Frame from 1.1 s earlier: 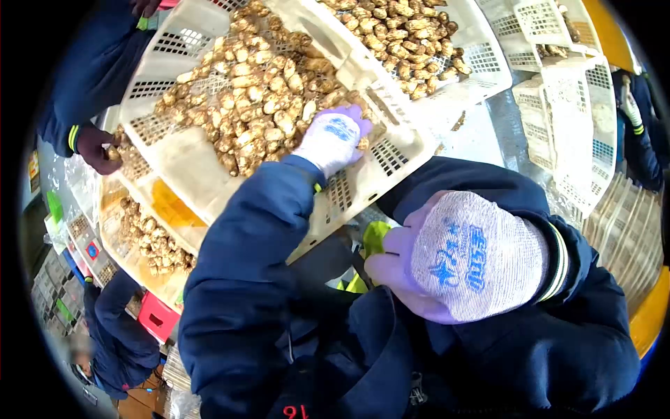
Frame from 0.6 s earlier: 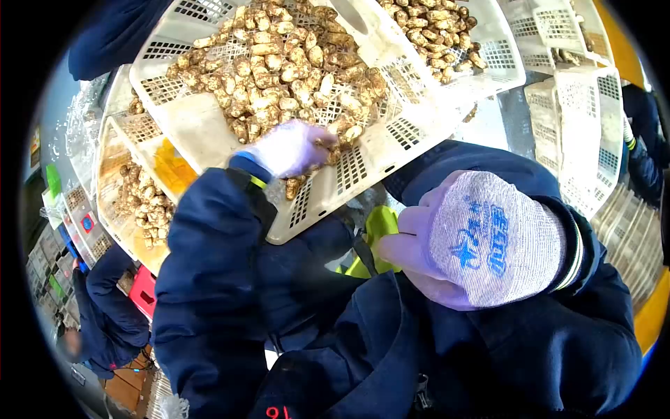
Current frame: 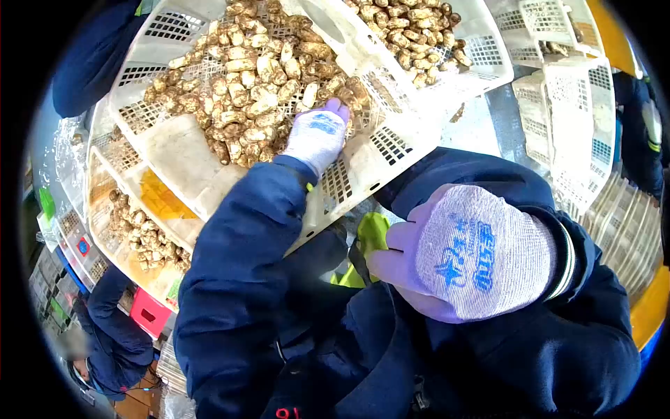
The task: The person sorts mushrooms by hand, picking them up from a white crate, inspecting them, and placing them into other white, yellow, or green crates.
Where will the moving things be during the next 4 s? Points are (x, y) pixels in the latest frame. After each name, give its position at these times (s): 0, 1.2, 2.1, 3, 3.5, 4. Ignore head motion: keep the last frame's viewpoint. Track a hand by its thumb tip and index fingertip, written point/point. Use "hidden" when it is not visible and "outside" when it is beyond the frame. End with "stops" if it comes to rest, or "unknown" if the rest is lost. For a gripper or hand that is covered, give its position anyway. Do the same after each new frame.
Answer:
handful of brown mushrooms: (349, 126) (361, 33) hidden (173, 366) (258, 301) hidden
left hand: (341, 133)/(340, 115) (303, 41)/(326, 9) (329, 104)/(321, 83) (192, 369)/(173, 362) (251, 302)/(260, 296) (245, 268)/(254, 257)
right hand: (408, 293)/(421, 285) (389, 316)/(396, 305) (401, 274)/(400, 261) (322, 275)/(326, 255) (321, 247)/(330, 237) (320, 256)/(322, 241)

